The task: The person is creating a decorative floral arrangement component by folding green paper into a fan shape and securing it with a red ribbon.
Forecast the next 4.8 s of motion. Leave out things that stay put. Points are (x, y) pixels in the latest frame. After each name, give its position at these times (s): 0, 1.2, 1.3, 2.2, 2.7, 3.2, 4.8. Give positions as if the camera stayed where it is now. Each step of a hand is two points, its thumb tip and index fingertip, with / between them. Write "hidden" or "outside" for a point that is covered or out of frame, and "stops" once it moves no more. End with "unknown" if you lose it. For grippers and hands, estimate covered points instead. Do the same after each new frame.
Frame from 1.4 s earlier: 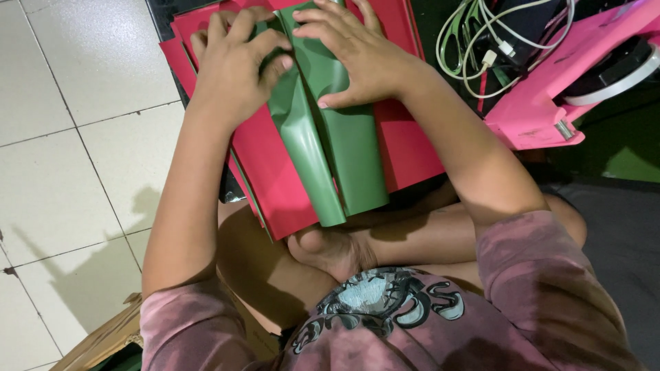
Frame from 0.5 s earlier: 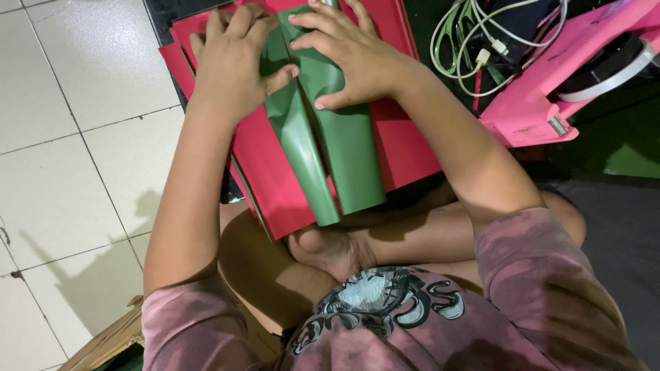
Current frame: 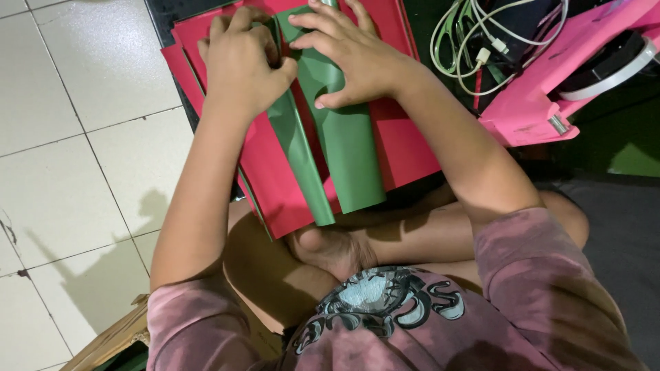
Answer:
green paper sheet with red backing: (328, 122) (327, 118) (326, 113) (318, 111) (319, 106) (325, 106) (327, 111)
left hand: (286, 63)/(268, 61) (279, 62)/(270, 39) (280, 55)/(270, 32) (278, 54)/(270, 28) (279, 56)/(270, 25) (286, 58)/(275, 14) (298, 60)/(281, 10)
right hand: (327, 106)/(297, 46) (322, 91)/(288, 41) (317, 59)/(294, 31) (293, 33)/(294, 23) (289, 29)/(299, 28) (297, 52)/(307, 40) unknown

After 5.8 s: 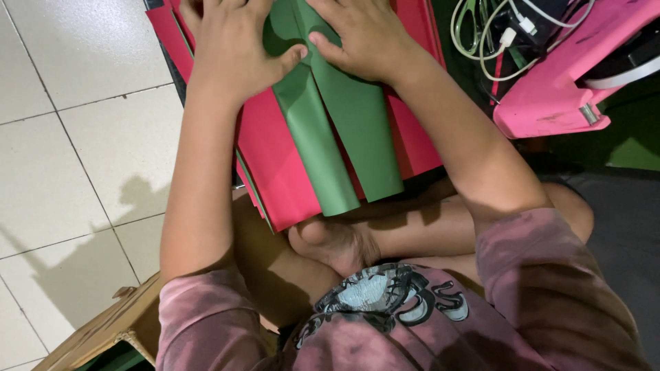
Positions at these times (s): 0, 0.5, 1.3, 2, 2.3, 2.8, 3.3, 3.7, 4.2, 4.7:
green paper sheet with red backing: (330, 101) (326, 101) (326, 95) (319, 91) (320, 90) (319, 94) (321, 100) stops
left hand: (295, 52)/outside (294, 52)/(276, 2) (296, 62)/(284, 16) (301, 65)/(281, 18) (301, 64)/(282, 17) (292, 61)/(275, 15) (292, 59)/(274, 12) (293, 56)/(272, 9) (288, 54)/(273, 8) (288, 49)/(272, 3)
right hand: (317, 39)/outside (311, 77)/outside (457, 110)/(476, 84) (570, 105)/(560, 95) (515, 115)/(509, 112) (416, 133)/(440, 75) (307, 15)/(300, 23) (304, 18)/(296, 37) (296, 8)/(292, 28) (289, 21)/(292, 28)

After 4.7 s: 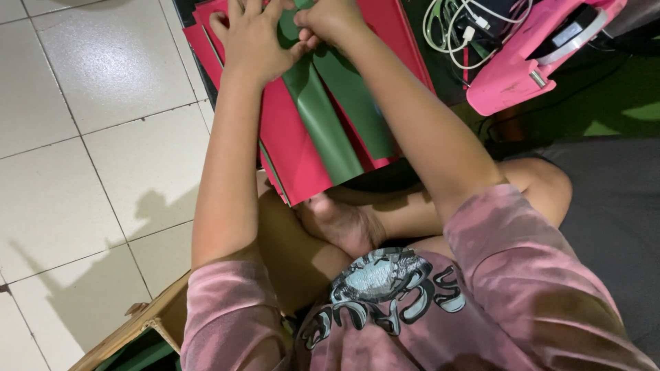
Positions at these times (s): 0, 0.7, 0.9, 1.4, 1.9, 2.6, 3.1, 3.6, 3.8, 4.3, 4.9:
green paper sheet with red backing: (334, 88) (325, 85) (327, 85) (348, 105) (356, 170) (341, 145) (328, 110) (331, 103) stops
left hand: (300, 44)/(285, 2) (302, 64)/(284, 7) (307, 68)/(284, 11) (323, 84)/(273, 55) (317, 164)/(278, 141) (239, 219)/(208, 157) (203, 175)/(198, 134) (220, 110)/(252, 109) (230, 96)/(253, 90) (227, 98)/(255, 98) (203, 102)/(218, 110)
right hand: (300, 19)/(303, 26) (306, 41)/(315, 39) (329, 58)/(347, 45) (387, 160)/(402, 136) (400, 249)/(439, 176) (404, 156)/(399, 113) (411, 100)/(378, 67) (404, 103)/(377, 60) (388, 118)/(370, 53) (365, 117)/(347, 62) (368, 103)/(355, 89)

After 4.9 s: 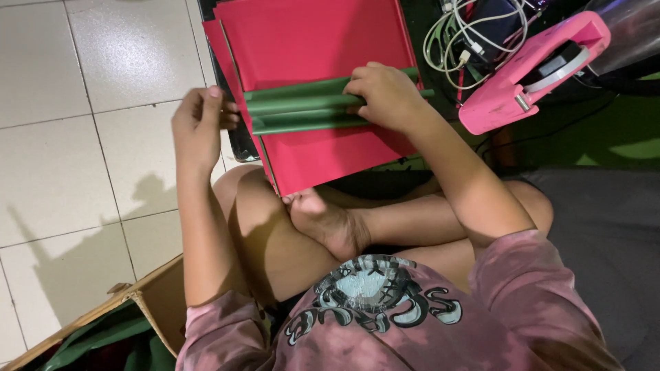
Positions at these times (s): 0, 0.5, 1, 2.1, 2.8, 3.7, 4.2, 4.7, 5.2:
left hand: (214, 88)/(226, 98) (303, 127)/(293, 87) (191, 135)/(207, 85) (202, 141)/(211, 99) (284, 119)/(291, 108) (228, 114)/(209, 87) (287, 129)/(276, 95) (291, 124)/(294, 111) (300, 127)/(299, 99)
right hand: (361, 109)/(351, 95) (360, 106)/(351, 98) (355, 105)/(350, 96) (358, 108)/(353, 96) (362, 113)/(356, 102) (371, 112)/(358, 102) (372, 111)/(360, 98) (356, 121)/(353, 95) (355, 83)/(362, 74)

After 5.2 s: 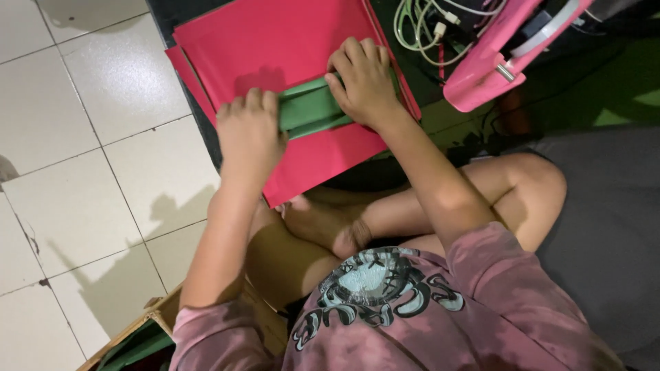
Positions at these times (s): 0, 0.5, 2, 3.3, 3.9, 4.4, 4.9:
green paper sheet with red backing: (312, 107) (304, 112) (340, 96) (344, 96) (356, 108) (402, 230) (428, 259)
left hand: (278, 130)/(270, 102) (306, 163)/(265, 117) (268, 145)/(266, 128) (268, 149)/(263, 133) (194, 186)/(207, 181) (340, 217)/(332, 204) (365, 237)/(354, 233)
right hand: (326, 74)/(332, 64) (327, 77)/(333, 69) (282, 140)/(286, 121) (275, 132)/(275, 124) (279, 134)/(291, 137) (369, 252)/(385, 250) (422, 294)/(418, 281)

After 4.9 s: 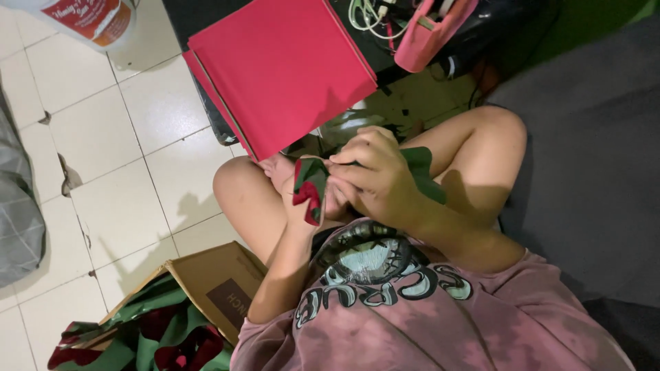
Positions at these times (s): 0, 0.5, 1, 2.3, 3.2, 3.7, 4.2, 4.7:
green paper sheet with red backing: (366, 180) (366, 162) (356, 138) (336, 85) (340, 86) (339, 85) (348, 94) (366, 118)
left hand: (325, 181)/(315, 178) (316, 163)/(290, 152) (283, 124)/(274, 109) (257, 80)/(253, 75) (278, 92)/(270, 88) (263, 95)/(262, 88) (263, 106)/(260, 104) (292, 115)/(286, 111)
right hand: (328, 176)/(328, 170) (327, 132)/(336, 136) (311, 106)/(316, 108) (285, 77)/(286, 78) (286, 81)/(286, 77) (288, 79)/(288, 80) (294, 82)/(296, 81) (324, 91)/(327, 92)

